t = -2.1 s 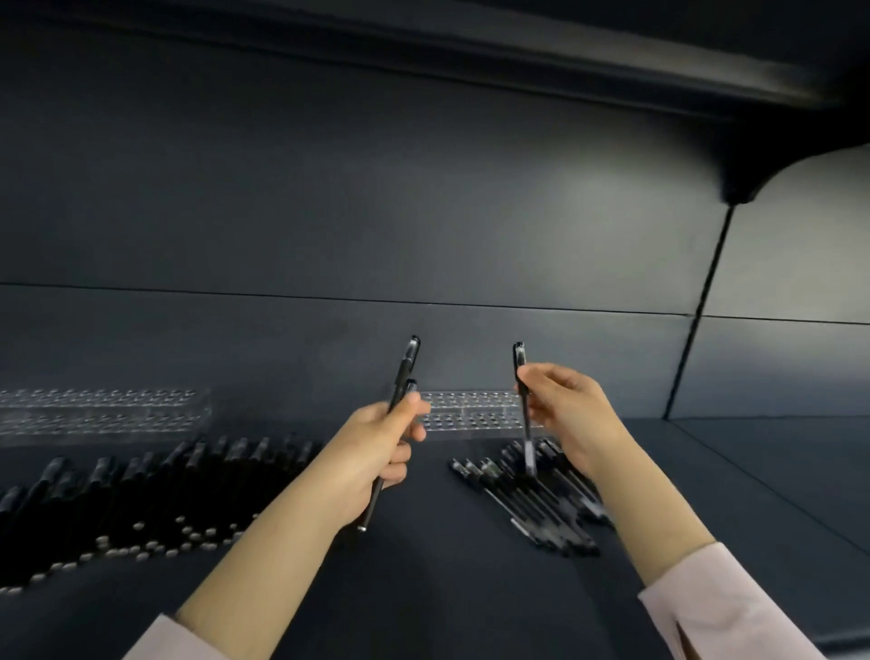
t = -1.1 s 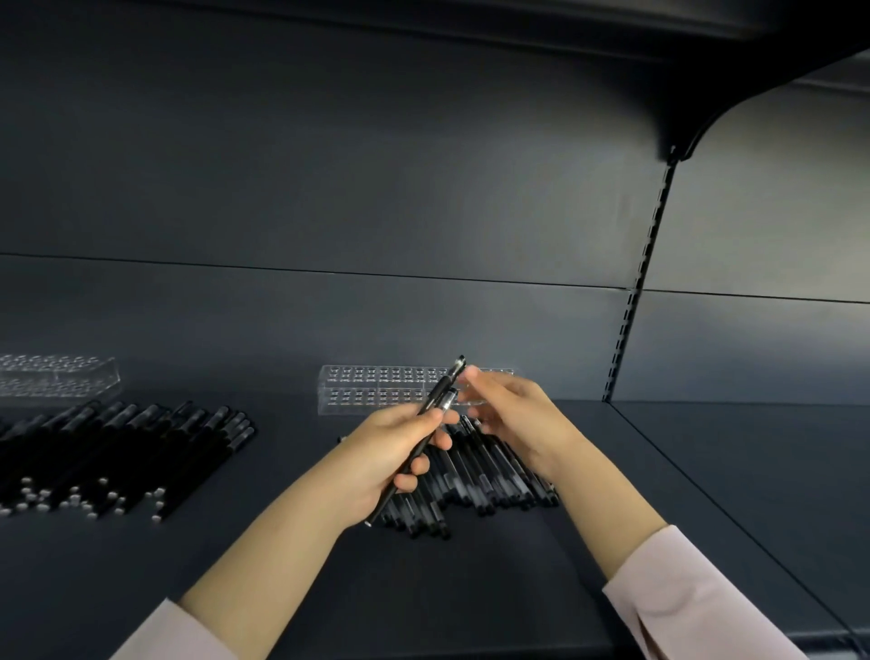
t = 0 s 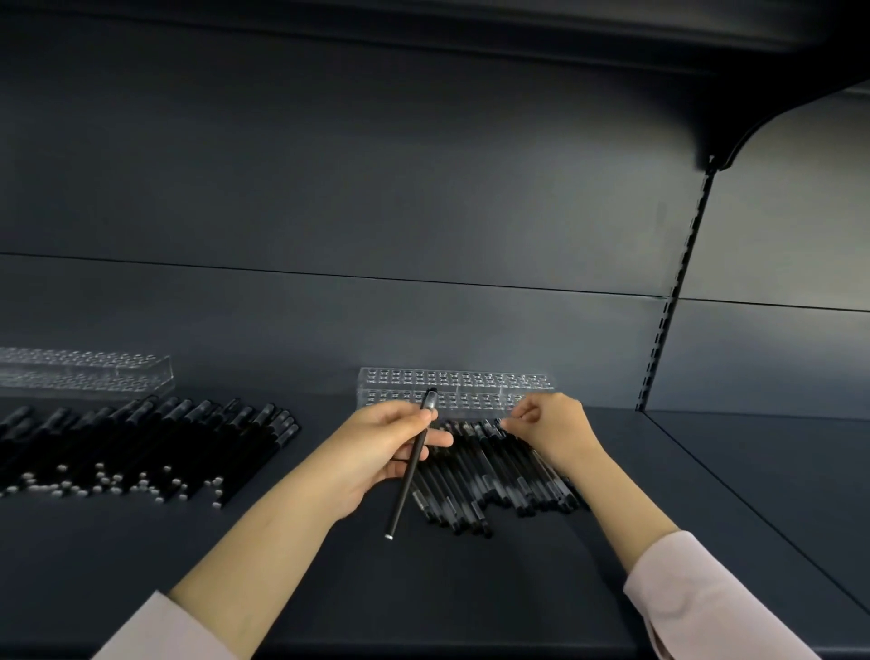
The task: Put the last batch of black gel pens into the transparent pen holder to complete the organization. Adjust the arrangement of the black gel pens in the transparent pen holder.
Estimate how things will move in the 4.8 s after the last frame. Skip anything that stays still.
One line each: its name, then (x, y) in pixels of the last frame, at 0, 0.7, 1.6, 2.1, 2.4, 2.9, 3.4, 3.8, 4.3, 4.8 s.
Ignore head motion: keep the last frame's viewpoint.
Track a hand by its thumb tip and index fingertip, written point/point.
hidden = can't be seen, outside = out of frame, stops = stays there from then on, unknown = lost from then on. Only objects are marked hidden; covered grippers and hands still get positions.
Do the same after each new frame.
black gel pen: (411, 464) (29, 405) hidden hidden hidden hidden hidden hidden hidden hidden
left hand: (430, 411)/(440, 416) (45, 393)/(40, 393) (33, 405)/outside (43, 437)/outside (36, 441)/(8, 398) (23, 438)/outside (21, 435)/outside outside outside outside
right hand: (503, 420)/(513, 421) (122, 416)/(139, 416) (90, 425)/(108, 416) (93, 427)/(107, 422) (91, 429)/(107, 421) (89, 431)/(112, 422) (92, 432)/(118, 421) (86, 409)/(103, 402) outside outside

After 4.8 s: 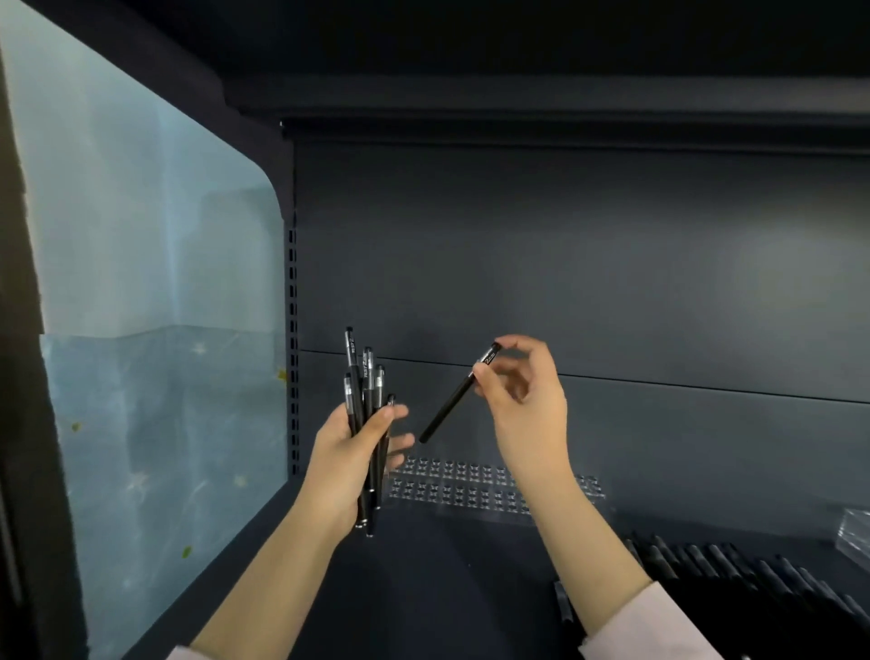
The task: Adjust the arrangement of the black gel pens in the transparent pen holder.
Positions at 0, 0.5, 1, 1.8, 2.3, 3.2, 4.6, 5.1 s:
bunch of black gel pens: (366, 433) (354, 445) (356, 444) (351, 446) (355, 453) (359, 452) (360, 457) (366, 453)
black gel pen: (459, 393) (413, 413) (402, 426) (394, 425) stops
black gel pen: hidden hidden hidden (404, 431) (421, 412) (413, 426) stops
left hand: (390, 407)/(389, 402) (376, 423)/(380, 419) (384, 426)/(386, 421) (379, 425)/(381, 428) (381, 433)/(382, 429) (384, 435)/(384, 433) (381, 444)/(387, 439) (390, 438)/(387, 431)
right hand: (480, 365)/(494, 343) (418, 390)/(421, 366) (404, 402)/(403, 384) (430, 381)/(427, 369) (440, 385)/(433, 373) (432, 404)/(411, 384) (440, 398)/(433, 382) (435, 401)/(429, 378)

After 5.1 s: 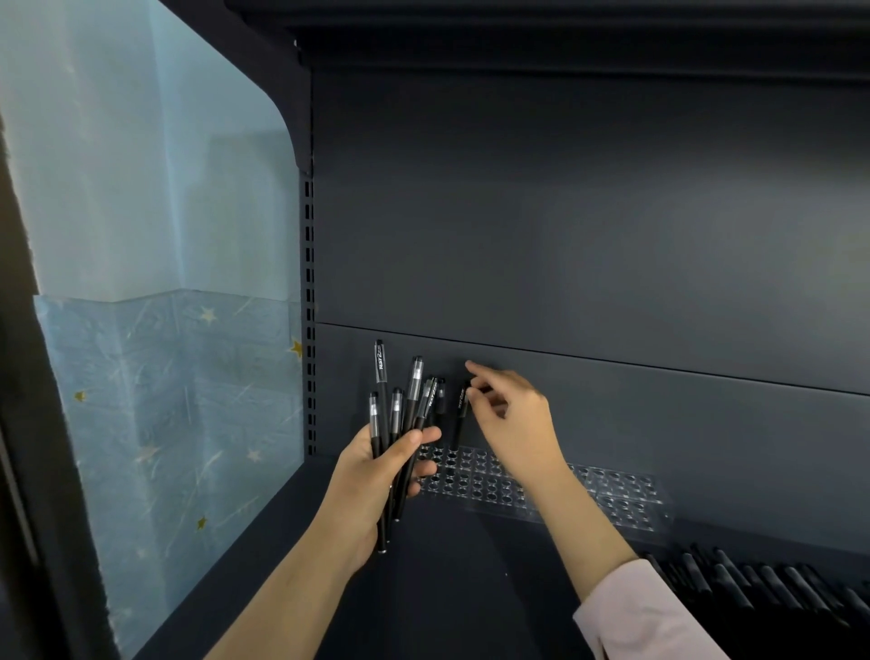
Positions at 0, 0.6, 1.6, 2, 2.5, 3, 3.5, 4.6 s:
bunch of black gel pens: (393, 446) (383, 443) (407, 445) (422, 459) (420, 460) (411, 465) (418, 455) (425, 457)
black gel pen: hidden (505, 377) (469, 416) stops
black gel pen: hidden hidden hidden (443, 428) (453, 431) (506, 394) (496, 407) hidden
left hand: (421, 430)/(417, 421) (408, 425)/(410, 421) (421, 431)/(428, 427) (439, 441)/(447, 439) (447, 450)/(448, 445) (427, 442)/(430, 452) (426, 437)/(443, 435) (441, 441)/(453, 442)
right hand: (472, 388)/(465, 361) (526, 342)/(536, 327) (476, 401)/(474, 375) (470, 384)/(463, 375) (461, 397)/(470, 384) (539, 368)/(555, 350) (508, 382)/(515, 356) (458, 393)/(459, 382)

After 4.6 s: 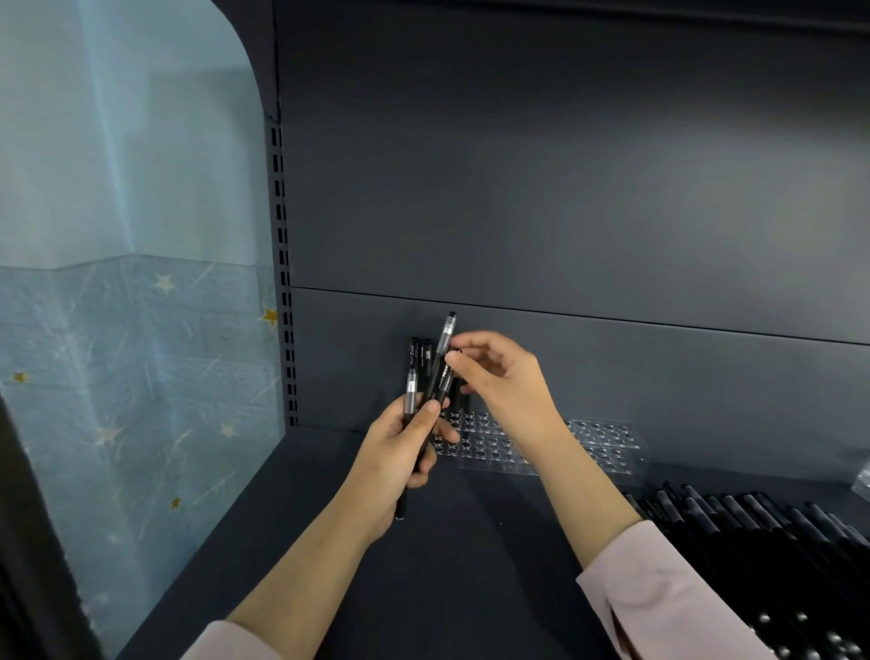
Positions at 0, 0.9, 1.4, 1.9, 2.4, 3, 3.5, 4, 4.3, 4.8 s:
bunch of black gel pens: (417, 419) (391, 426) (403, 429) (410, 446) hidden hidden hidden hidden hidden hidden
black gel pen: (439, 401) (511, 362) (487, 383) stops
black gel pen: hidden hidden hidden (446, 399) (533, 358) (503, 383) (503, 388) stops
black gel pen: hidden hidden hidden hidden (412, 457) (424, 442) (445, 434) (544, 367) (529, 382) (513, 395)
left hand: (433, 403)/(445, 403) (401, 405)/(413, 400) (415, 405)/(424, 402) (436, 408)/(445, 404) (418, 416)/(426, 417) (433, 417)/(437, 412) (444, 410)/(469, 412) (470, 456)/(470, 408) stops
right hand: (450, 354)/(449, 344) (525, 329)/(530, 308) (491, 358)/(495, 341) (458, 362)/(461, 347) (566, 331)/(576, 314) (519, 367)/(509, 343) (472, 376)/(467, 360) (572, 332)/(573, 322) (548, 350)/(548, 337) (541, 380)/(533, 349)

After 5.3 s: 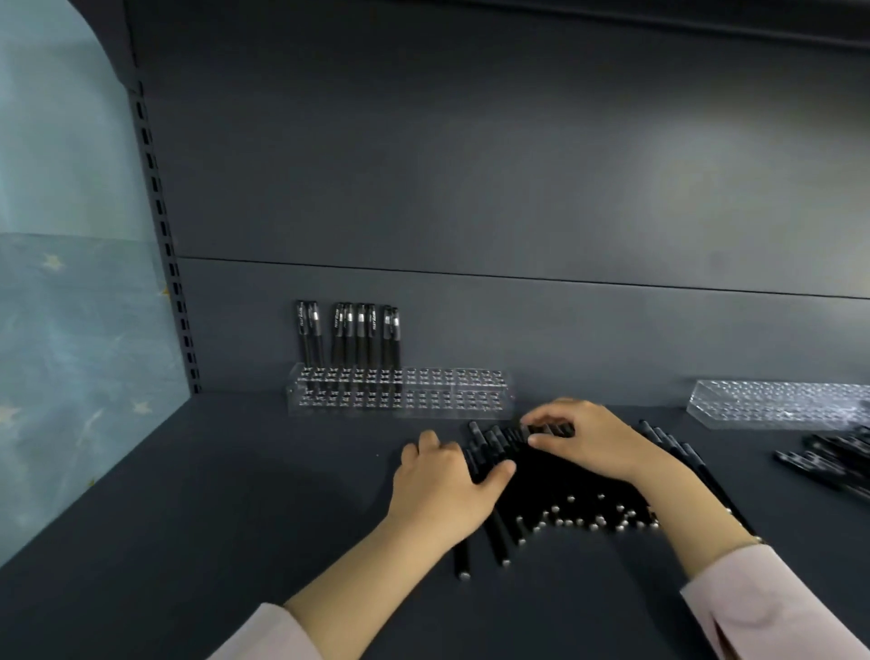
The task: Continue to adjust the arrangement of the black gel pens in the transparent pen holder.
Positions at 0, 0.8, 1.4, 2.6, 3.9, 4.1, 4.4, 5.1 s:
bunch of black gel pens: (487, 497) (506, 468) (500, 469) (455, 477) (388, 367) (372, 365) (352, 364) (367, 367)
black gel pen: hidden hidden hidden hidden (460, 331) (453, 305) (425, 322) (410, 334)
left hand: (510, 461)/(456, 465) (526, 473)/(471, 442) (510, 478)/(492, 458) (492, 474)/(490, 473) (402, 344)/(394, 330) (381, 345)/(370, 331) (359, 339)/(361, 327) (379, 346)/(384, 335)
right hand: (528, 441)/(519, 425) (538, 437)/(529, 435) (529, 450)/(512, 432) (522, 439)/(494, 401) (504, 295)/(514, 293) (493, 272)/(500, 271) (441, 287)/(446, 283) (412, 332)/(414, 300)

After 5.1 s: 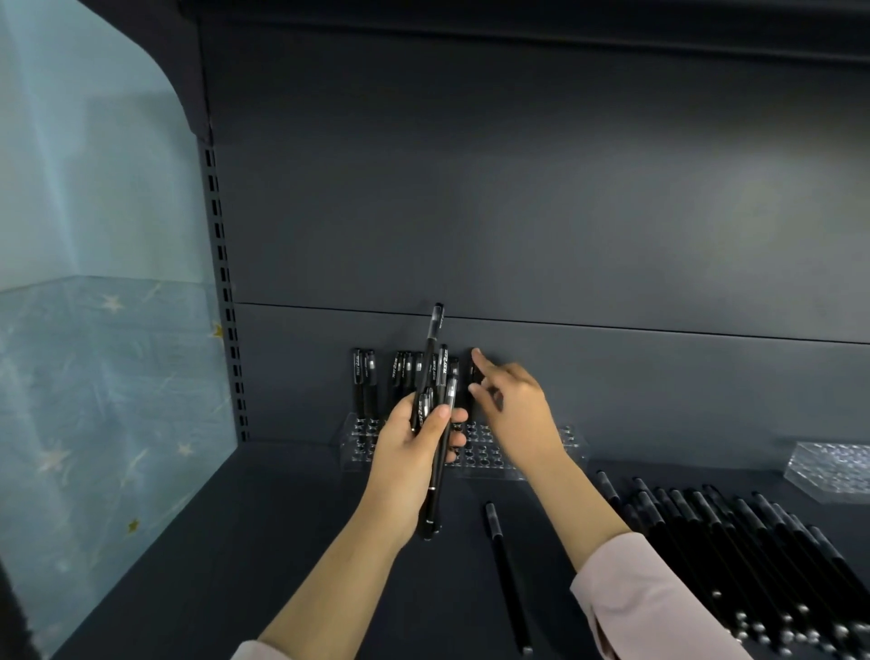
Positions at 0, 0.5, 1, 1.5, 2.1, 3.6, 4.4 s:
bunch of black gel pens: (434, 429) (449, 446) (431, 443) (432, 444) (446, 453) (448, 472) (441, 486)
black gel pen: hidden (460, 453) (542, 386) (487, 396) hidden hidden (487, 396)
black gel pen: hidden hidden hidden hidden (464, 422) (498, 399) (498, 399)
black gel pen: hidden hidden hidden hidden hidden (469, 391) (524, 381)
left hand: (446, 405)/(450, 391) (466, 416)/(477, 403) (444, 410)/(448, 402) (449, 412)/(454, 404) (465, 419)/(475, 419) (474, 421)/(483, 417) (476, 429)/(483, 432)
right hand: (475, 383)/(476, 348) (475, 387)/(468, 379) (581, 351)/(587, 354) (492, 376)/(495, 345) (497, 362)/(479, 367) (503, 360)/(495, 362) (526, 364)/(530, 354)

